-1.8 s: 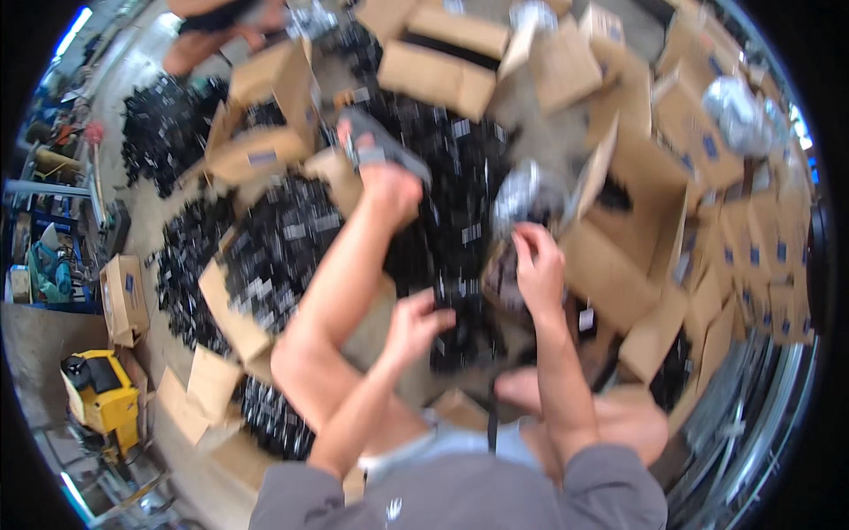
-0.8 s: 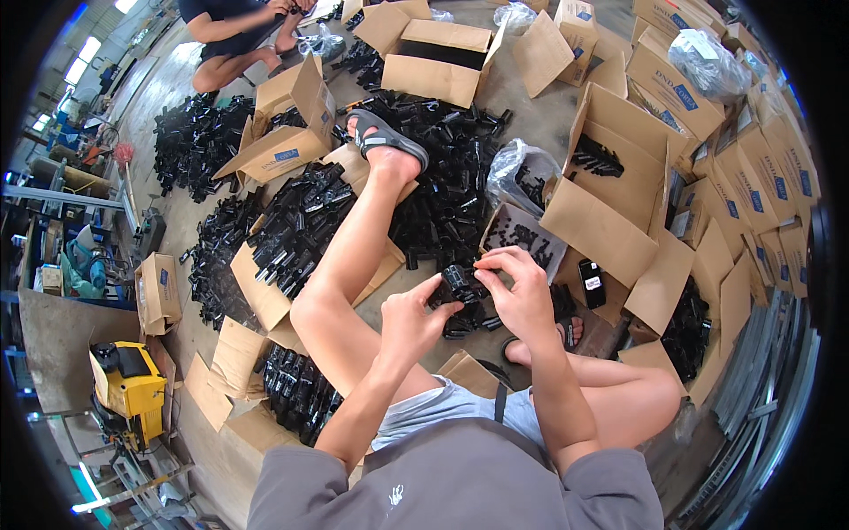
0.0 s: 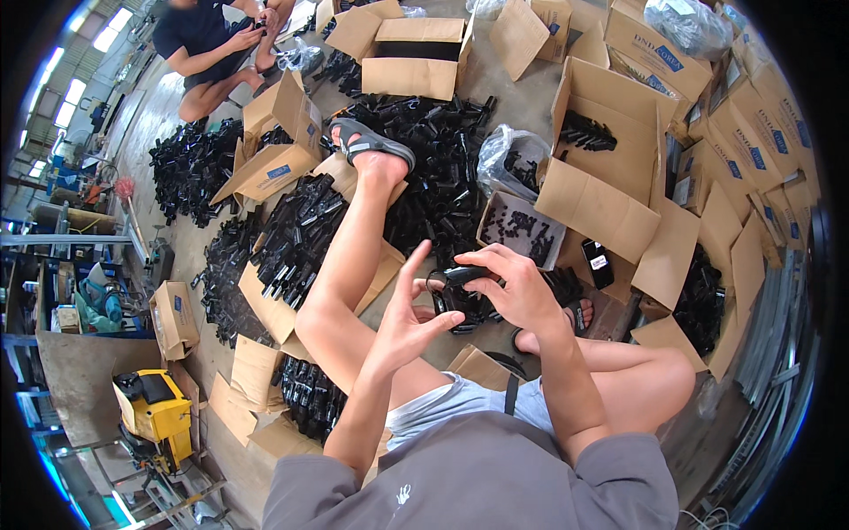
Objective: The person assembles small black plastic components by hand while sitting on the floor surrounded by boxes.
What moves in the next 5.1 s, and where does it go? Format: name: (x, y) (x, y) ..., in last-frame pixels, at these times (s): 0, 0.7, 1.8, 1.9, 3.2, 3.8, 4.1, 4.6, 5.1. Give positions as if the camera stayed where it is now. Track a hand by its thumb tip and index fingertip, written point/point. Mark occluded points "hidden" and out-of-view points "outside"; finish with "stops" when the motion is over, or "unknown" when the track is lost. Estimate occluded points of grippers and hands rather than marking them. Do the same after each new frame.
black pipe joint clamp: (460, 277) (439, 293) (457, 291) (457, 294) (454, 280) (433, 254) (439, 257) (439, 261) (448, 256)
left hand: (462, 314)/(432, 253) (425, 289)/(431, 275) (441, 288)/(444, 277) (439, 291)/(442, 280) (439, 277)/(437, 268) (427, 266)/(415, 248) (437, 270)/(422, 251) (436, 269)/(424, 250) (439, 257)/(427, 238)
right hand: (474, 283)/(464, 254) (509, 224)/(511, 219) (514, 233)/(515, 227) (512, 235)/(512, 227) (490, 236)/(483, 233) (452, 260)/(451, 254) (456, 257)/(453, 252) (452, 260)/(454, 254) (456, 247)/(456, 242)

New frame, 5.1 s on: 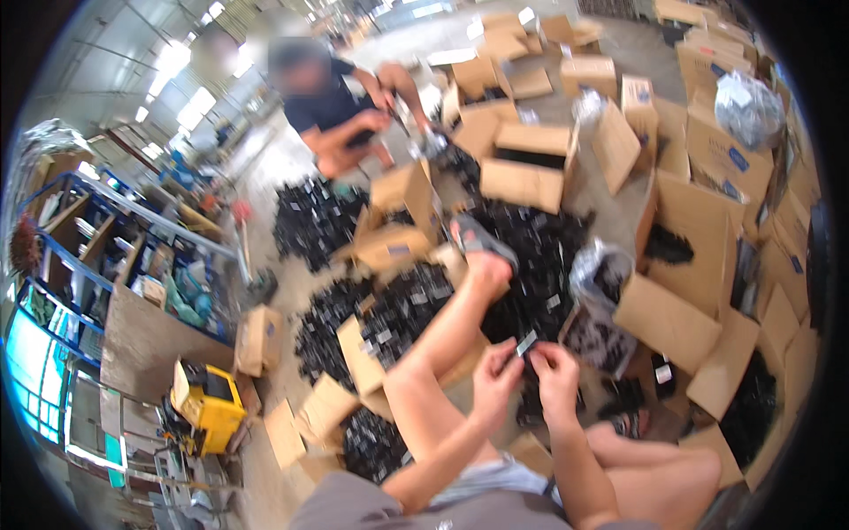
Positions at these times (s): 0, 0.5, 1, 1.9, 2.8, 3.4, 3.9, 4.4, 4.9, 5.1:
right hand: (533, 341)/(535, 337) (526, 353)/(528, 349) stops

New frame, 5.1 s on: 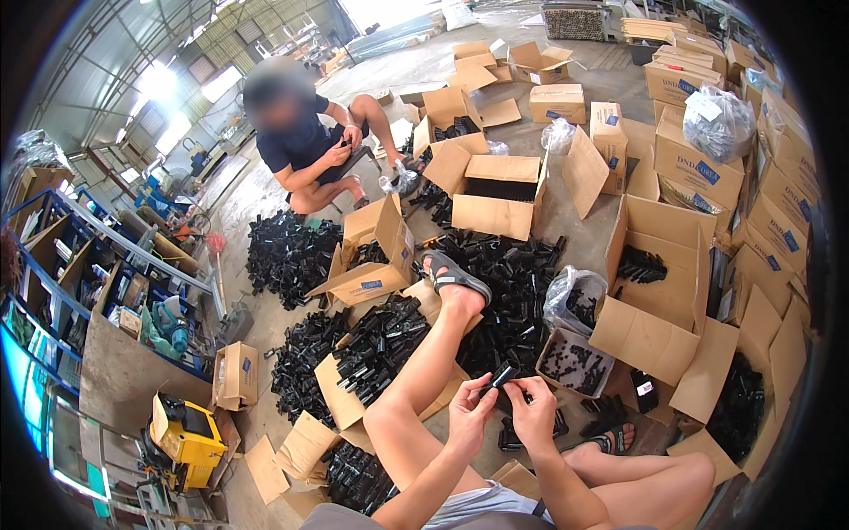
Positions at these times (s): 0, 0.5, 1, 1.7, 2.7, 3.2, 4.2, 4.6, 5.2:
black pipe joint clamp: (501, 379) (503, 378) (505, 378) (501, 379) (520, 391) (519, 386) (488, 392) (496, 403) (500, 396)
left hand: (493, 392)/(488, 377) (495, 392)/(490, 378) (498, 392)/(492, 377) (494, 392)/(489, 377) (516, 415)/(521, 406) (512, 403)/(519, 398) (484, 403)/(485, 387) (492, 408)/(496, 393) (498, 405)/(500, 388)
right hand: (508, 386)/(513, 383) (509, 384)/(513, 380) (512, 386)/(513, 384) (509, 384)/(514, 381) (520, 381)/(530, 371) (524, 378)/(530, 370) (571, 324)/(573, 324) (588, 317)/(588, 319) (584, 300)/(587, 300)

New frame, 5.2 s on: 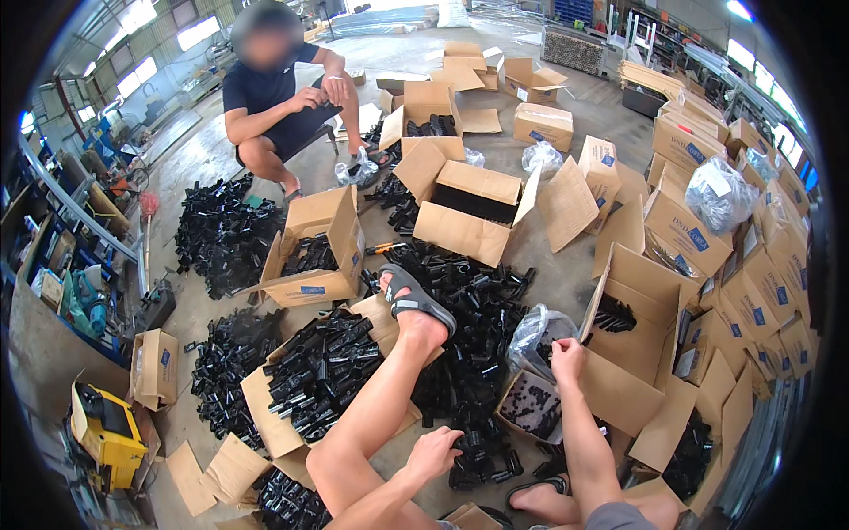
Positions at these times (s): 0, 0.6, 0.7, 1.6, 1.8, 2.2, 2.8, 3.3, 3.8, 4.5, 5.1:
black pipe joint clamp: (460, 441) (457, 443) (465, 446) (471, 451) (467, 443) (449, 431) (452, 429) (467, 426) (481, 426) (482, 436) (487, 435)
small black bolt: (553, 344) (505, 427) (477, 440) hidden hidden hidden hidden hidden hidden hidden hidden
left hand: (459, 451)/(461, 433) (451, 457)/(454, 437) (452, 455)/(456, 436) (466, 460)/(467, 440) (466, 459)/(461, 440) (435, 443)/(448, 437) (438, 439)/(451, 432) (451, 438)/(468, 434) (463, 449)/(453, 436) (466, 460)/(454, 445) (471, 458)/(461, 444)
right hand: (554, 344)/(557, 344) (505, 430)/(506, 422) (485, 443)/(489, 433) (478, 452)/(483, 445) (524, 423)/(518, 421) (536, 411)/(538, 408) (533, 408)/(532, 405) (535, 406)/(531, 402) (482, 442)/(484, 438) (486, 453)/(488, 446) (490, 450)/(490, 444)

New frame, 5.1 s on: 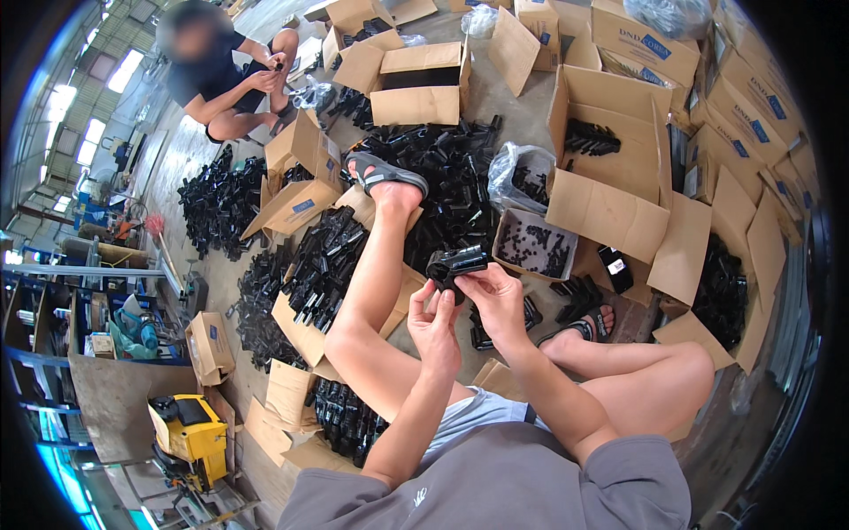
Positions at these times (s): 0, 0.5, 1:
black pipe joint clamp: (454, 265) (453, 265) (422, 271)
left hand: (446, 293)/(434, 282) (444, 294)/(431, 282) (414, 288)/(419, 277)
right hand: (459, 279)/(459, 274) (457, 283)/(458, 278) (545, 246)/(541, 245)

